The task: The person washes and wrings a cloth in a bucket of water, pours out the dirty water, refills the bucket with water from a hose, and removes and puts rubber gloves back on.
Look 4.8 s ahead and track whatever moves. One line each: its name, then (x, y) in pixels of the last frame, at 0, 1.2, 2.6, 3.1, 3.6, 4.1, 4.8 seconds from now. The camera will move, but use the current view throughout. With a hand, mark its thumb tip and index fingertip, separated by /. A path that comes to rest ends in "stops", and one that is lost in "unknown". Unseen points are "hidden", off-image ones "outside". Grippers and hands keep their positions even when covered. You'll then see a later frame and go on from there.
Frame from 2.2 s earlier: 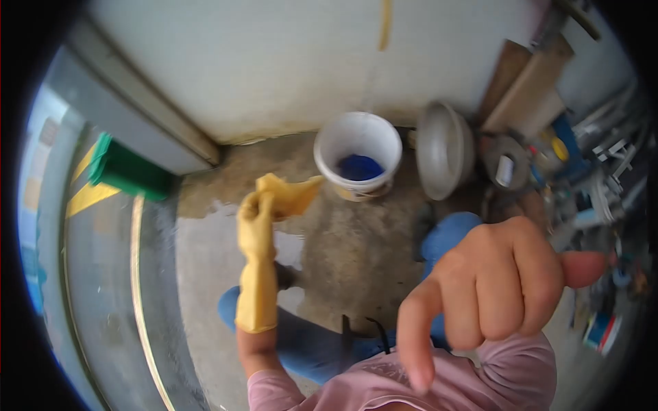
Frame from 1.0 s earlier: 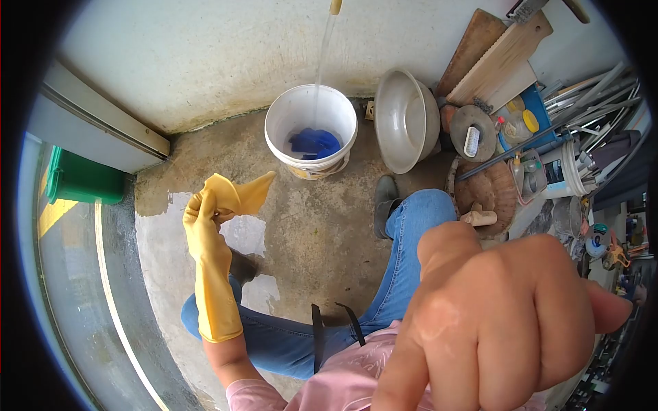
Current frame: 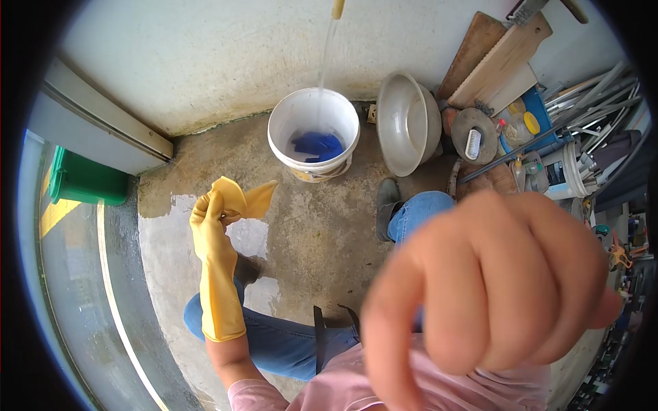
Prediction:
yellow rubber glove: (245, 199) (243, 205) hidden hidden (241, 204) (259, 209) (282, 196)
right hand: (532, 409)/outside (305, 282)/(286, 270) unknown

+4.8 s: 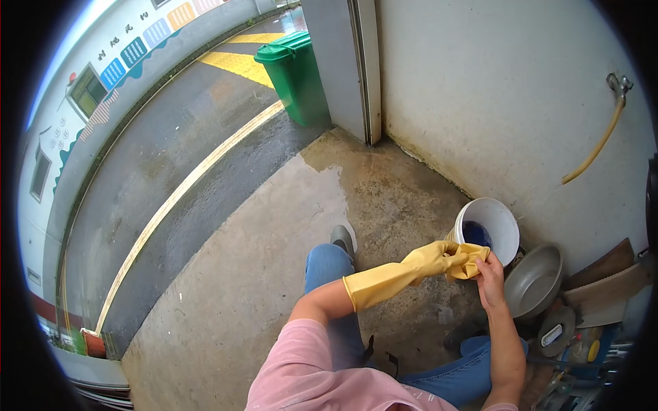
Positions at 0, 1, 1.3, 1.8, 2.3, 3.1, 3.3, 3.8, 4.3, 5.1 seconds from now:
yellow rubber glove: (468, 260) (459, 255) (463, 264) (464, 262) (458, 266) (458, 272) (455, 271) (464, 266) (461, 278) (453, 307)
left hand: (461, 255)/(456, 249) (459, 249)/(461, 245) (459, 247)/(463, 255) (456, 240)/(456, 241) (453, 239)/(452, 238) (453, 246)/(453, 247) (457, 245)/(456, 248) (456, 241)/(455, 243) (458, 252)/(458, 254) (473, 276)/(474, 275)
right hand: (478, 258)/(474, 248) (466, 263)/(464, 255) (482, 262)/(475, 255) (484, 266)/(473, 250) (460, 272)/(462, 253) (469, 269)/(463, 258) (461, 271)/(458, 261) (480, 263)/(465, 254) (476, 264)/(460, 261) (480, 297)/(446, 279)

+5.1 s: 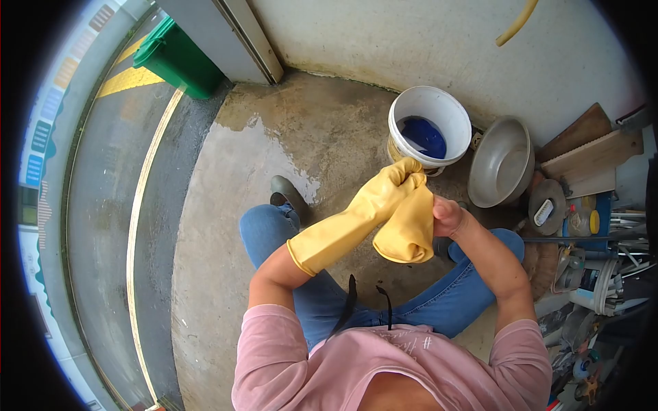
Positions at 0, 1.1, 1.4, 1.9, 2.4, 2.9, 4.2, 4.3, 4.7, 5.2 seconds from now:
yellow rubber glove: (408, 227) (399, 170) (407, 161) (387, 155) (384, 148) (397, 147) (462, 170) (458, 174) (420, 126) (418, 135)
left hand: (420, 181)/(422, 178) (318, 135)/(320, 138) (330, 132)/(360, 138) (338, 126)/(341, 127) (317, 110)/(317, 122) (317, 110)/(313, 122) (351, 141)/(362, 148) (357, 148)/(365, 157) (323, 120)/(371, 127) (352, 139)/(356, 117)
right hand: (435, 207)/(386, 196) (425, 154)/(406, 153) (463, 146)/(417, 145) (442, 160)/(428, 156) (459, 150)/(447, 146) (471, 144)/(460, 140) (482, 142)/(467, 134) (476, 147)/(459, 141) (503, 138)/(483, 124) (486, 146)/(480, 127)

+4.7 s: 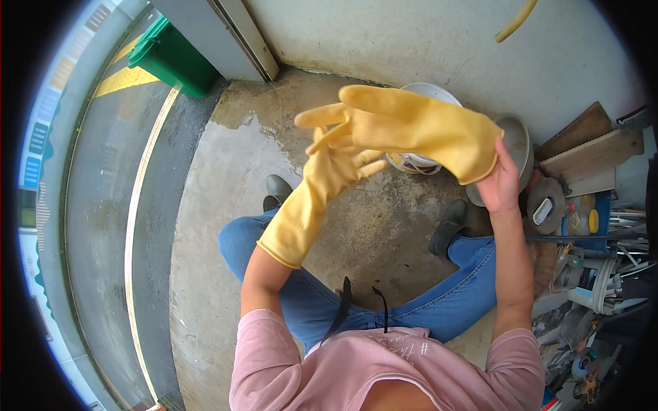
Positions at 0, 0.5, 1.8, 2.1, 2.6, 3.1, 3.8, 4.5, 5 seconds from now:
yellow rubber glove: (416, 125) (414, 135) (434, 152) (428, 153) (420, 158) (425, 153) (400, 180) (380, 182) (390, 182)
left hand: (316, 119)/(365, 126) (346, 139)/(350, 116) (377, 162)/(386, 154) (375, 157)/(379, 153) (354, 152)/(359, 155) (334, 139)/(341, 140) (403, 209)/(393, 202) (393, 202)/(388, 202) (398, 200)/(394, 196)
right hand: (503, 138)/(482, 123) (485, 146)/(479, 126) (494, 139)/(482, 129) (488, 141)/(475, 127) (486, 141)/(473, 132) (492, 140)/(481, 132) (417, 163)/(394, 167) (412, 165)/(381, 171) (385, 190)/(371, 182)

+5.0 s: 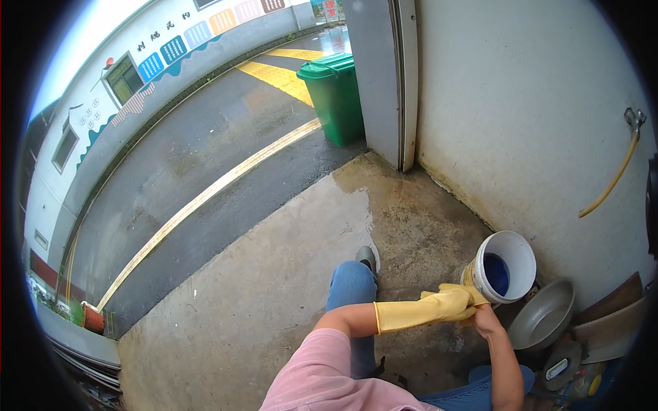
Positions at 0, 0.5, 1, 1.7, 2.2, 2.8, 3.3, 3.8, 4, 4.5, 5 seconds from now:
yellow rubber glove: (470, 296) (482, 292) (502, 261) (505, 265) (490, 268) (492, 268) (498, 269) (489, 281) (499, 278) (492, 281) (500, 279)
left hand: (470, 310)/(467, 307) (481, 312)/(474, 310) (498, 295)/(490, 293) (499, 299)/(494, 296) (490, 311)/(485, 307) (492, 309)/(483, 308) (493, 292)/(476, 288) (491, 315)/(483, 313) (495, 302)/(487, 306) (496, 292)/(490, 291) (500, 297)/(490, 298)
right hand: (465, 300)/(457, 291) (476, 292)/(474, 285) (502, 250)/(496, 245) (497, 253)/(494, 248) (490, 263)/(487, 255) (482, 256)/(477, 247) (485, 266)/(494, 246) (466, 283)/(475, 253) (474, 277)/(483, 254) (486, 267)/(491, 263) (495, 256)/(496, 254)

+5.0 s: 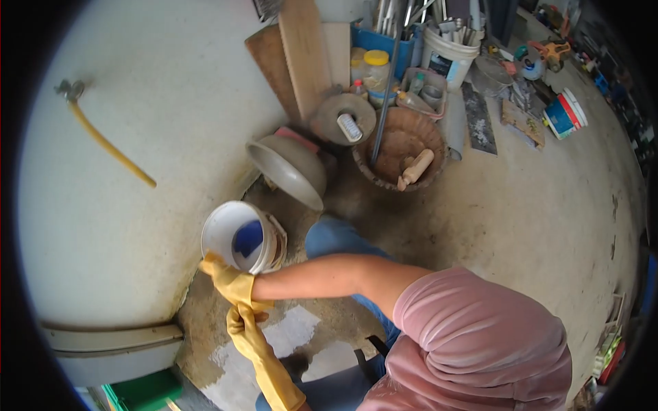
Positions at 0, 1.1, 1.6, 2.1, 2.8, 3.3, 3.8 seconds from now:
yellow rubber glove: (232, 283) (236, 241) (270, 268) (275, 293) (231, 258) (226, 247) (219, 261)
left hand: (241, 304)/(248, 305) (249, 281)/(250, 268) (275, 284)/(286, 287) (292, 297)/(299, 308) (238, 270)/(252, 273) (252, 267)/(259, 267) (258, 272)/(271, 282)
right hand: (215, 283)/(215, 276) (230, 254)/(225, 239) (242, 273)/(234, 261) (237, 292)/(227, 283) (209, 279)/(197, 275) (176, 262)/(160, 269) (192, 287)/(178, 294)

